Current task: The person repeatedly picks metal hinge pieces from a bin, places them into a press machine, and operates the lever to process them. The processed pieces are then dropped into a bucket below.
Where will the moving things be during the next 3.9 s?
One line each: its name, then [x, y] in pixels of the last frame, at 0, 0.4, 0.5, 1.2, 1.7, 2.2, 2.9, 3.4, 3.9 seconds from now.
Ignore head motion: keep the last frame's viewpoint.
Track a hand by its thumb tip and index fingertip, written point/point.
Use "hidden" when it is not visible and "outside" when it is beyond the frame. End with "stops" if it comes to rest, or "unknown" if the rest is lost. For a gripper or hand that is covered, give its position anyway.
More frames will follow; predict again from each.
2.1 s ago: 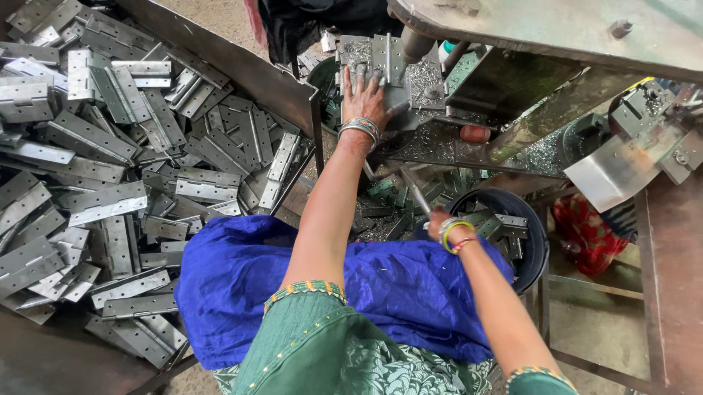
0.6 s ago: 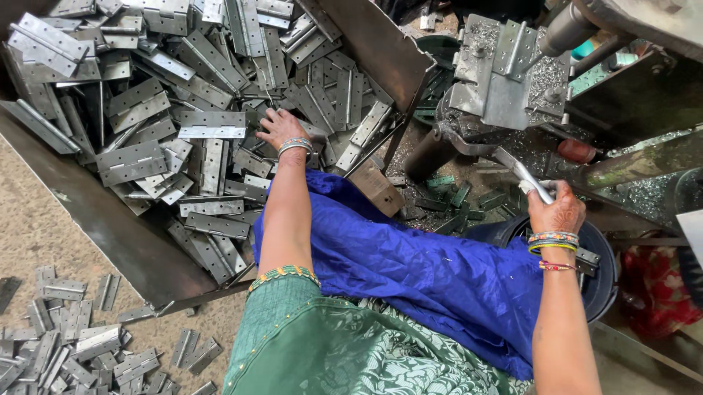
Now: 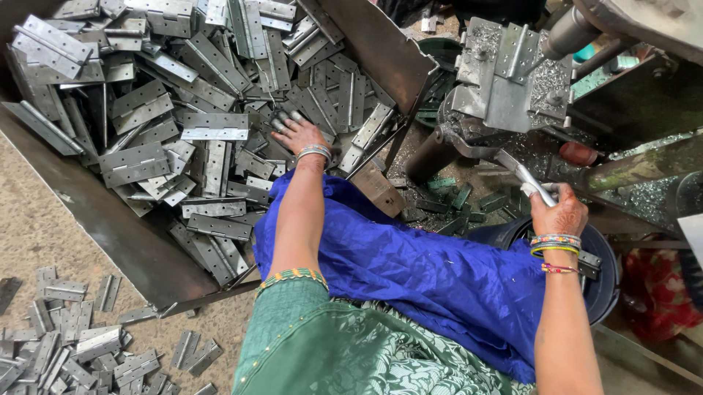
left hand: [333, 145]/[289, 110] [326, 136]/[301, 114] [325, 130]/[307, 113] [327, 138]/[292, 112] [316, 119]/[302, 104] [306, 132]/[267, 110] [313, 135]/[277, 105] [303, 124]/[285, 106] [324, 118]/[319, 91]

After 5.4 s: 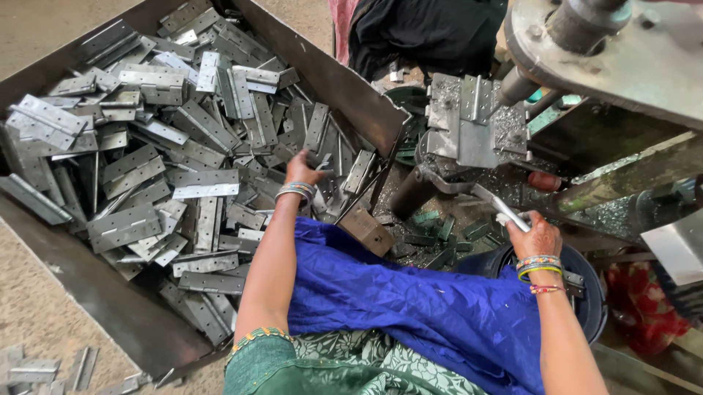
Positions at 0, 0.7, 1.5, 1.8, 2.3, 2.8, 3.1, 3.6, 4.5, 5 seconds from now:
steel press lever handle: [502, 208] [507, 212] [507, 209] [503, 207] [546, 229] [546, 229] [546, 229] [546, 229] [528, 211] [511, 228]
steel butt hinge: [321, 165] [331, 165] [345, 144] [368, 148] [410, 203] [451, 196] [479, 161] [469, 148] [473, 147] [479, 139]
left hand: [329, 169]/[310, 147] [324, 177]/[326, 164] [330, 149]/[331, 150] [344, 153]/[345, 152] [380, 193]/[383, 191] [397, 212]/[397, 204] [388, 196]/[388, 193] [403, 201]/[402, 190] [477, 188]/[461, 149] [473, 166]/[464, 137]
right hand: [508, 221]/[523, 217] [509, 221]/[527, 216] [502, 217]/[520, 213] [488, 226]/[511, 203] [435, 241]/[422, 216] [468, 227]/[467, 208] [484, 196]/[482, 180] [467, 178]/[461, 161] [504, 229]/[511, 221] [487, 250]/[497, 240]

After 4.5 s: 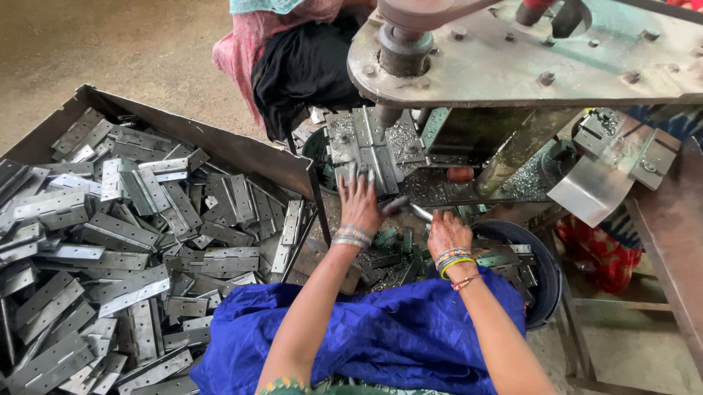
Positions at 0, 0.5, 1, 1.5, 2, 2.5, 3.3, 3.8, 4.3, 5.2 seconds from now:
steel press lever handle: [423, 214] [422, 232] [417, 239] [422, 228] [415, 240] [419, 228] [429, 220] [420, 229] [411, 242] [435, 219]
steel butt hinge: [378, 168] [383, 159] [376, 159] [375, 152] [372, 142] [369, 136] [372, 135] [369, 134] [369, 127] [402, 201]
left hand: [395, 202]/[369, 173] [386, 183]/[371, 161] [375, 192]/[369, 169] [376, 179]/[369, 160] [380, 186]/[368, 161] [384, 176]/[366, 151] [388, 178]/[370, 153] [382, 172]/[364, 151] [385, 163]/[364, 147] [391, 215]/[390, 205]
right hand: [436, 228]/[439, 220] [431, 253]/[438, 240] [422, 257]/[427, 248] [431, 245]/[436, 247] [423, 258]/[428, 259] [431, 246]/[435, 244] [445, 232]/[449, 228] [440, 246]/[444, 244] [419, 263]/[425, 263] [431, 241]/[446, 199]

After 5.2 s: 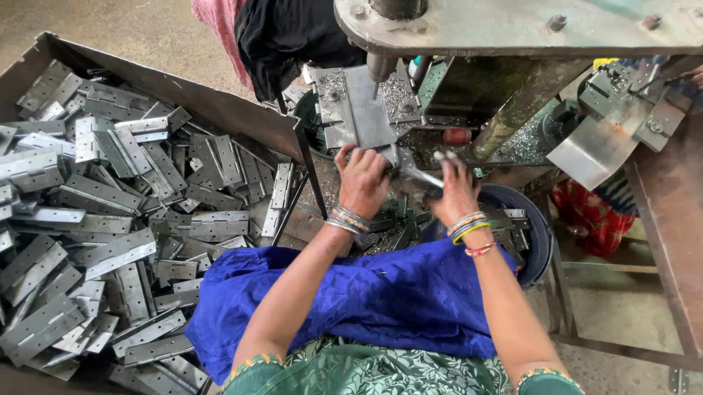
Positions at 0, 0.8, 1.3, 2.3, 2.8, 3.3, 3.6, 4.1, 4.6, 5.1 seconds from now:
steel press lever handle: [428, 179] [428, 179] [410, 170] [417, 191] [405, 205] [409, 205] [408, 205] [416, 196] [411, 206] [418, 167]
steel butt hinge: [393, 160] [367, 127] [371, 126] [367, 111] [366, 107] [366, 95] [367, 92] [363, 83] stops
left hand: [382, 175]/[381, 164] [314, 159]/[313, 157] [382, 157]/[361, 138] [365, 135]/[361, 127] [374, 145]/[362, 127] [374, 137]/[363, 113] [377, 140]/[359, 114] [376, 123]/[358, 101] [373, 157]/[361, 128] [247, 166]/[225, 158]
right hand: [423, 202]/[440, 159] [376, 143]/[368, 133] [419, 181]/[423, 168] [432, 204]/[436, 200] [419, 232]/[423, 223] [422, 226]/[427, 220] [421, 227]/[426, 224] [433, 218]/[436, 214] [419, 235]/[425, 229] [426, 176]/[440, 167]

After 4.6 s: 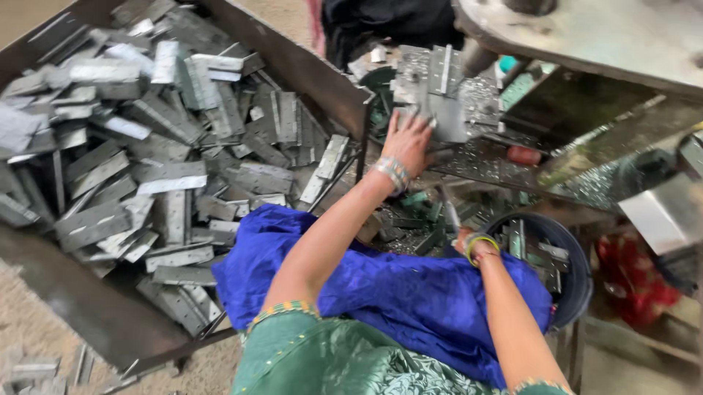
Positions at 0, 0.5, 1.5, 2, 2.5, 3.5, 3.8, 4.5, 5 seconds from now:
steel press lever handle: [453, 214] [476, 177] [473, 177] [487, 191] [487, 191] [487, 191] [470, 178] [449, 212] [465, 199]
steel butt hinge: [445, 71] [445, 71] [445, 71] [445, 71] [445, 71] [445, 71] [445, 71] [445, 65] [443, 56]
steel butt hinge: hidden hidden [279, 138] [395, 167] [393, 209] [440, 123] [440, 127] [441, 111] [440, 103]
left hand: [431, 155]/[428, 121] [301, 130]/[283, 116] [294, 128]/[285, 132] [396, 187]/[387, 184] [401, 206]/[404, 202] [384, 194]/[384, 186] [440, 169]/[426, 137] [431, 148]/[428, 121] [434, 132]/[429, 113]
right hand: [450, 245]/[458, 240] [480, 189]/[497, 184] [476, 190]/[496, 179] [391, 209]/[408, 181] [399, 238]/[395, 217] [436, 156]/[433, 134] [463, 196]/[477, 174] [448, 241]/[459, 231] [475, 216]/[481, 218]

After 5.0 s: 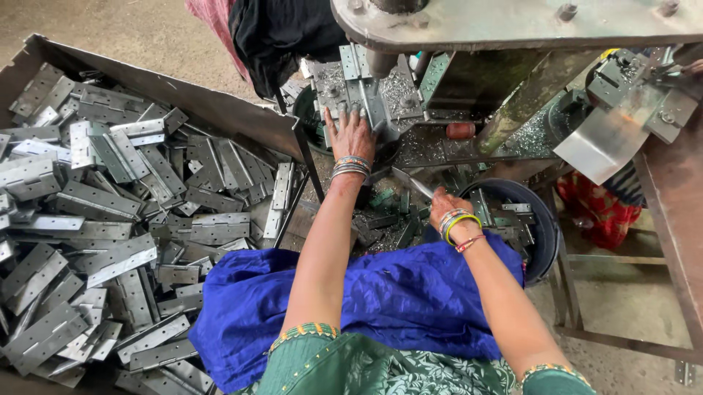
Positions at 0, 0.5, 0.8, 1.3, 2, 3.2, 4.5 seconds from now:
steel press lever handle: [418, 187] [422, 180] [422, 176] [424, 167] [424, 167] [414, 164] [417, 183]
steel butt hinge: [367, 104] [367, 105] [367, 104] [367, 104] [367, 104] [367, 104] [366, 89]
left hand: [372, 132]/[361, 117] [376, 128]/[362, 109] [356, 162]/[341, 138] [323, 178]/[295, 146] [321, 197]/[303, 168] [350, 182]/[341, 159] [380, 140]/[357, 112]
right hand: [435, 198]/[441, 198] [435, 201]/[439, 182] [392, 195]/[387, 160] [369, 226]/[340, 211] [358, 204]/[343, 167] [425, 177]/[436, 170] [436, 199]/[440, 194]

